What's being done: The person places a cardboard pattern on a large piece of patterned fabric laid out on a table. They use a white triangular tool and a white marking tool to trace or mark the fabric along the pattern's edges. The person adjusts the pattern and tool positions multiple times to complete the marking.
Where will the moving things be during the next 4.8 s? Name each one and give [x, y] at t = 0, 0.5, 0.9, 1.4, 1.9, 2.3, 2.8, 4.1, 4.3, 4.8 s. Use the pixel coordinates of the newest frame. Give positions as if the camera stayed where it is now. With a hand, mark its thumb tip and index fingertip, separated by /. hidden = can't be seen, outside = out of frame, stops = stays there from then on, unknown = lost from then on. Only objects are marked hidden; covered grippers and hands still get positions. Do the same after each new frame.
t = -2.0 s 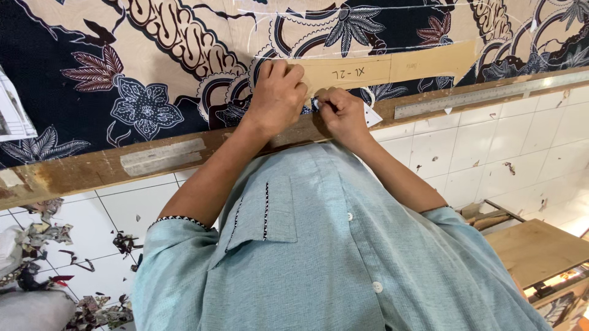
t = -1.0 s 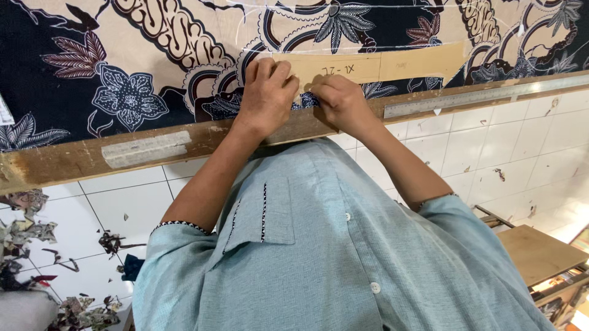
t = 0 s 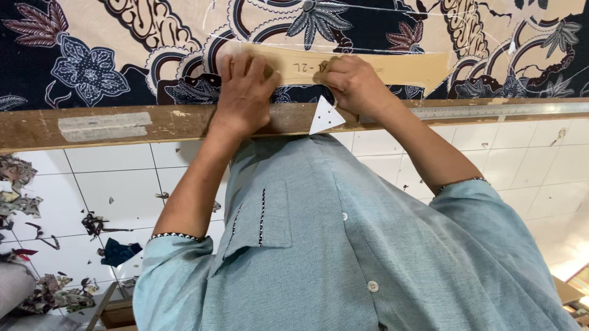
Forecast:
white triangular template with string: [326, 116] [326, 116] [334, 117] [339, 115] [285, 29] [282, 35] [281, 34] [285, 39] stops
small white marking chalk: hidden hidden [352, 81] [354, 76] [350, 75] hidden hidden hidden hidden [457, 76]
left hand: [263, 94]/[276, 79] [298, 81]/[308, 73] [328, 127]/[332, 102] [320, 119]/[326, 109] [299, 62]/[305, 49] [304, 77]/[311, 68] [303, 79]/[319, 73] [348, 91]/[378, 81] [354, 87]/[380, 78] [394, 87]/[404, 77]
right hand: [327, 86]/[317, 78] [332, 93]/[326, 90] [357, 84]/[355, 80] [354, 75]/[354, 75] [351, 78]/[350, 75] [326, 92]/[318, 84] [356, 96]/[350, 82] [425, 95]/[422, 84] [450, 80]/[448, 76] [461, 80]/[464, 76]

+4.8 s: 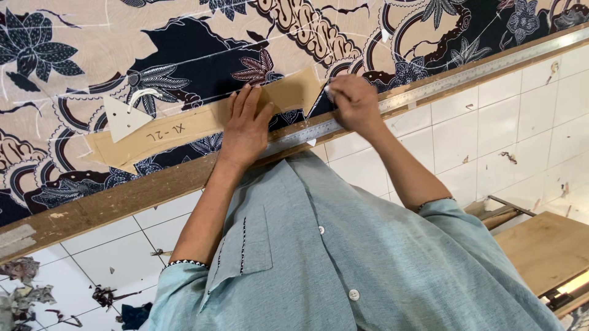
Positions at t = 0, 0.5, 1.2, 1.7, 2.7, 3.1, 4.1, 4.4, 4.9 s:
small white marking chalk: [327, 88] [317, 89] [317, 92] [317, 92] hidden hidden hidden [313, 105] [304, 110]
left hand: [266, 119]/[270, 107] [271, 118]/[272, 107] [272, 119]/[274, 110] [271, 119]/[275, 108] [254, 118]/[264, 91] [247, 112]/[259, 100] [249, 110]/[274, 106] [254, 115]/[274, 105] [267, 119]/[277, 111]
right hand: [333, 90]/[332, 86] [324, 92]/[321, 89] [322, 95]/[319, 92] [322, 95]/[319, 91] [285, 120]/[276, 116] [278, 120]/[270, 119] [312, 119]/[302, 108] [323, 107]/[317, 105] [309, 109]/[306, 108]

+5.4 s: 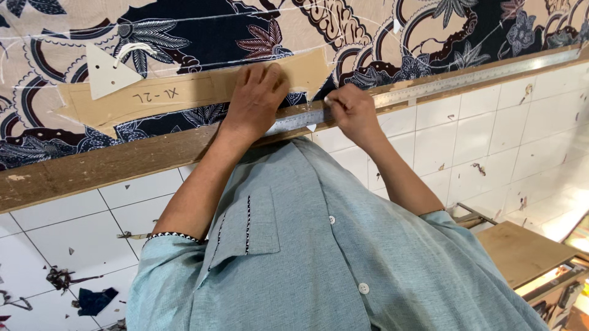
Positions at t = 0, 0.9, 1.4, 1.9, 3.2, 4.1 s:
white triangular template with string: [108, 74] [108, 74] [108, 74] [111, 74] [56, 118] [305, 141]
small white marking chalk: [327, 99] [306, 93] [336, 121] [301, 133] hidden hidden
left hand: [274, 98]/[286, 85] [293, 110]/[303, 101] [175, 97]/[176, 80] [109, 105]/[86, 78] [32, 122]/[44, 116] [295, 154]/[292, 144]
right hand: [329, 103]/[327, 101] [313, 113]/[309, 107] [337, 123]/[341, 120] [305, 130]/[307, 127] [244, 133]/[244, 133] [308, 155]/[309, 146]

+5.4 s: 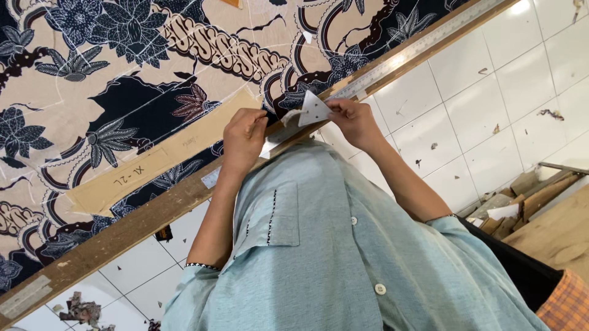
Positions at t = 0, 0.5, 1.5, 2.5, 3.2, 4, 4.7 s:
white triangular template with string: [314, 109] [294, 99] [290, 87] [288, 88] [288, 86] [282, 84] [279, 85]
tan cardboard pattern marked XL-2L: [166, 154] [166, 154] [166, 154] [166, 154] [166, 154] [162, 161] [157, 163]
left hand: [266, 122]/[264, 114] [279, 105]/[280, 97] [271, 101]/[272, 101] [281, 105]/[282, 103] [253, 127]/[252, 119] [258, 119]/[253, 106] [280, 119]/[279, 108]
right hand: [329, 118]/[326, 110] [311, 102]/[310, 98] [310, 73]/[305, 72] [300, 88]/[298, 88] [301, 87]/[304, 84] [293, 87]/[299, 83] [291, 88]/[298, 85]

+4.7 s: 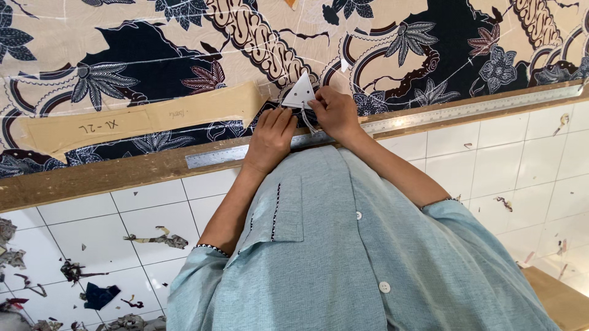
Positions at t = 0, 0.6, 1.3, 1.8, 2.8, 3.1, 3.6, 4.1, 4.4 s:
white triangular template with string: [301, 94] [301, 91] [303, 92] [302, 93] [283, 105] [286, 99] [301, 90] stops
small white marking chalk: hidden hidden [370, 74] [324, 71] hidden hidden hidden [311, 78] [315, 77]
left hand: [288, 126]/[291, 116] [295, 123]/[299, 105] [297, 122]/[304, 102] [298, 123]/[302, 103] [304, 123]/[300, 104] [303, 123]/[300, 103] [302, 116]/[302, 100] [307, 103]/[305, 99] [304, 112]/[303, 107]
right hand: [310, 101]/[317, 101] [312, 101]/[320, 100] [364, 73]/[363, 68] [328, 71]/[328, 69] [294, 100]/[286, 98] [299, 95]/[294, 91] [330, 62]/[324, 58] [315, 80]/[311, 71] [322, 77]/[313, 69]

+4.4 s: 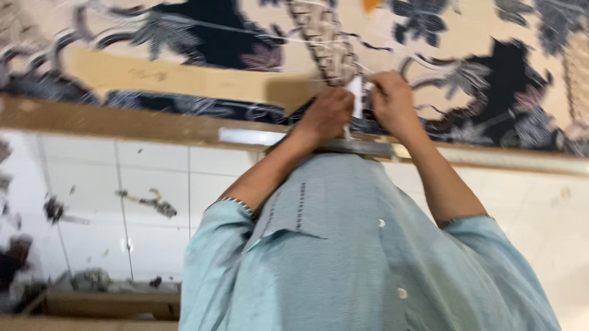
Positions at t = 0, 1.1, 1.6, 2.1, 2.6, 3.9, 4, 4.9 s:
small white marking chalk: [369, 86] hidden hidden hidden hidden [357, 119] [363, 120] hidden
left hand: [347, 116]/[347, 111] [340, 113]/[351, 103] [338, 110]/[350, 100] [341, 101]/[343, 100] [341, 98]/[346, 99] [335, 101]/[348, 101] [336, 107]/[346, 101] [336, 106]/[341, 102]
right hand: [375, 88]/[370, 78] [363, 85]/[364, 79] [364, 134]/[364, 127] [348, 120]/[344, 113] [329, 112]/[331, 107] [360, 125]/[358, 115] [364, 126]/[363, 116] [354, 120]/[352, 111]

